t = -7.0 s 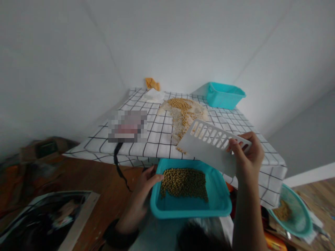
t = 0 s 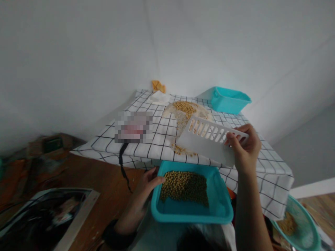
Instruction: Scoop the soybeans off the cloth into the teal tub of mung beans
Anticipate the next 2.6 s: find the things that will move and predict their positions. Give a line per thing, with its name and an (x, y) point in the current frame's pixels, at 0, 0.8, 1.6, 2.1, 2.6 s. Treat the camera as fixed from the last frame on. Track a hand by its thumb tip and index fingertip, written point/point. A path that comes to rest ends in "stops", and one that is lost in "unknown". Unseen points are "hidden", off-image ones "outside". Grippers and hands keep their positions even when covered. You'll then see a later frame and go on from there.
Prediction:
white slotted plastic scraper: (210, 140) (213, 148) (216, 150) (219, 154) (213, 153)
right hand: (227, 133)/(234, 139) (231, 143)/(238, 151) (235, 146)/(243, 155) (237, 148)/(245, 157) (232, 147)/(241, 155)

